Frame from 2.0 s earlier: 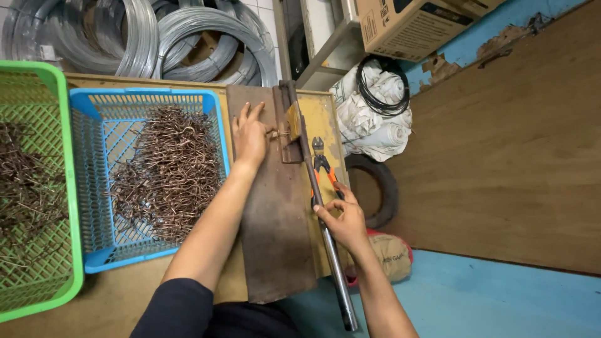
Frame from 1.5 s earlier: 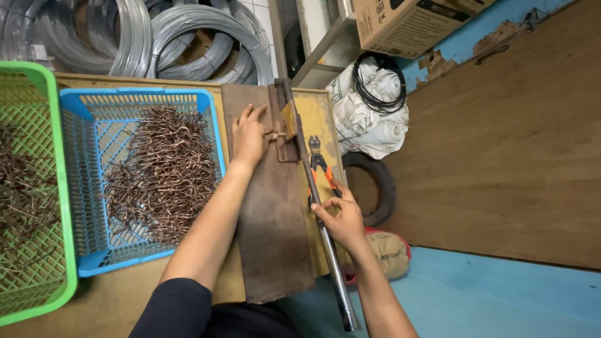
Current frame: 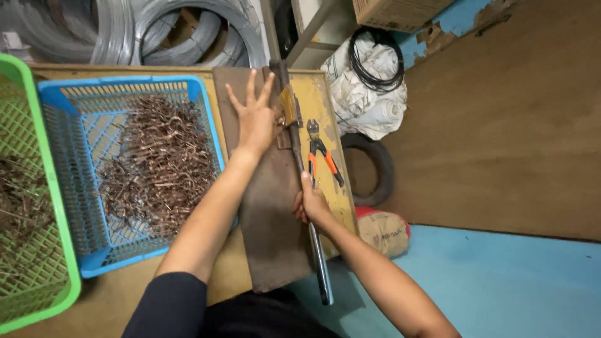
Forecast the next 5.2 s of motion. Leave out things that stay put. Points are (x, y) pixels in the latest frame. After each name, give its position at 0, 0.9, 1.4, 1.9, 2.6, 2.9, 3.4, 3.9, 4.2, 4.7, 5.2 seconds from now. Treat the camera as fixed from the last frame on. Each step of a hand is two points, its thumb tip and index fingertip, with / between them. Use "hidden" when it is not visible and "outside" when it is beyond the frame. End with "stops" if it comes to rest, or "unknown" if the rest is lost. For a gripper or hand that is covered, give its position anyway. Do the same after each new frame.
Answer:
long metal press lever: (304, 183) (301, 176) (301, 177) (303, 179) (319, 186) (328, 182) (302, 187) stops
small copper wire piece: (283, 120) (278, 119) (279, 120) (282, 120) (280, 125) (278, 133) (264, 158) (190, 213) (171, 183) (167, 174) hidden
left hand: (276, 114)/(279, 114) (274, 117)/(266, 86) (276, 116)/(273, 101) (281, 116)/(275, 107) (279, 126)/(279, 120) (277, 133)/(279, 134) (254, 162)/(250, 157) (178, 218)/(177, 215) (161, 185)/(160, 183) (152, 174)/(149, 169) (28, 231)/(29, 224)
right hand: (304, 171)/(292, 208) (299, 170)/(289, 206) (299, 173)/(292, 205) (299, 175)/(298, 195) (312, 181)/(321, 182) (319, 173)/(328, 175) (299, 192)/(307, 191) (208, 224)/(203, 203) (184, 184)/(183, 178) (181, 171)/(183, 165) (71, 190)/(70, 184)

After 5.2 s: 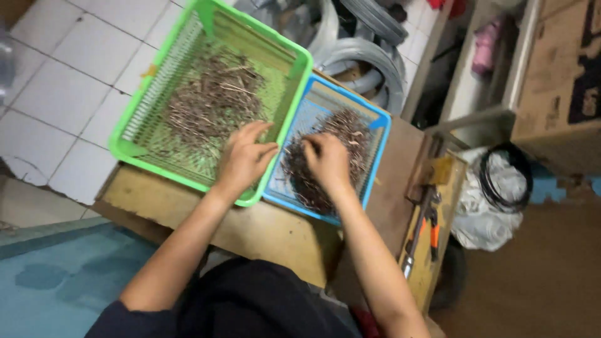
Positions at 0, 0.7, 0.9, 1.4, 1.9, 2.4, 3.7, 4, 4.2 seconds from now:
long metal press lever: (413, 244) (413, 244) (413, 244) (413, 244) (413, 244) (413, 244) (448, 251) (447, 253) (443, 251)
small copper wire piece: hidden hidden (253, 114) (257, 126) (348, 149) (414, 176) (418, 175) (419, 178) (420, 180)
left hand: (277, 152)/(278, 148) (213, 143)/(210, 129) (214, 137)/(210, 128) (238, 128)/(239, 120) (333, 151)/(338, 149) (404, 173)/(405, 172) (407, 177)/(409, 173) (410, 175)/(413, 155) (413, 178)/(415, 158)
right hand: (304, 143)/(304, 139) (220, 120)/(224, 118) (259, 99)/(257, 105) (276, 115)/(275, 122) (363, 150)/(358, 155) (423, 193)/(437, 190) (444, 254)/(449, 262) (442, 255)/(448, 263) (439, 256)/(445, 263)

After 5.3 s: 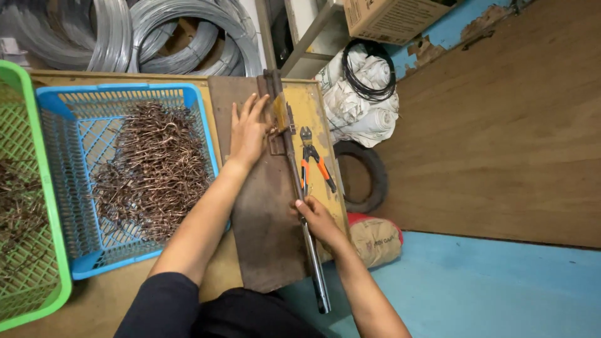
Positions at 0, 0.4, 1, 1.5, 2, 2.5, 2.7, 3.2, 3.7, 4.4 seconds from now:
long metal press lever: (300, 192) (299, 190) (298, 186) (295, 181) (296, 181) (297, 185) (297, 186) (321, 189) (296, 190) (292, 196)
small copper wire piece: (273, 131) (275, 128) (276, 127) (276, 126) (277, 126) (277, 126) (276, 127) (278, 141) (245, 149) (168, 220)
left hand: (273, 131)/(274, 130) (275, 129)/(274, 131) (272, 125)/(274, 129) (272, 125)/(275, 120) (274, 123)/(276, 123) (276, 123)/(277, 124) (275, 125)/(275, 124) (275, 142)/(275, 138) (237, 153)/(236, 149) (158, 221)/(156, 216)
right hand: (293, 200)/(293, 209) (304, 174)/(286, 208) (297, 174)/(291, 211) (288, 173)/(285, 201) (292, 176)/(286, 203) (295, 182)/(301, 198) (292, 197)/(305, 199) (309, 178)/(320, 180) (293, 195)/(303, 195) (181, 224)/(179, 218)

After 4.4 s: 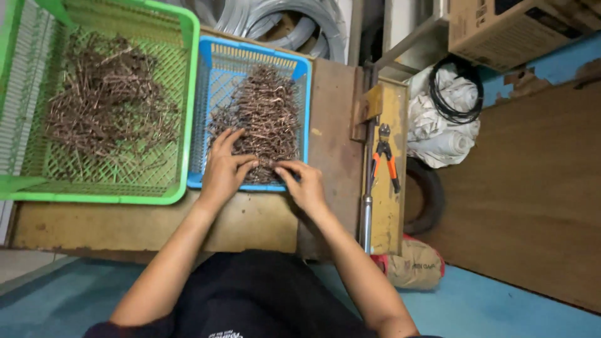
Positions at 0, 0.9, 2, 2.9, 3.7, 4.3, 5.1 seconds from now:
long metal press lever: (368, 180) (368, 180) (368, 180) (372, 175) (391, 181) (389, 180) (378, 182)
small copper wire piece: hidden hidden (164, 118) (343, 114) (356, 112) (360, 114) (367, 115)
left hand: (257, 162)/(256, 158) (171, 152)/(171, 149) (147, 131)/(140, 118) (338, 115)/(338, 112) (352, 111)/(348, 112) (354, 118)/(353, 118) (364, 117)/(369, 113)
right hand: (275, 170)/(275, 164) (199, 144)/(198, 140) (180, 99)/(188, 100) (365, 178)/(380, 175) (391, 185)/(398, 188) (389, 185)/(395, 187) (375, 190)/(383, 192)

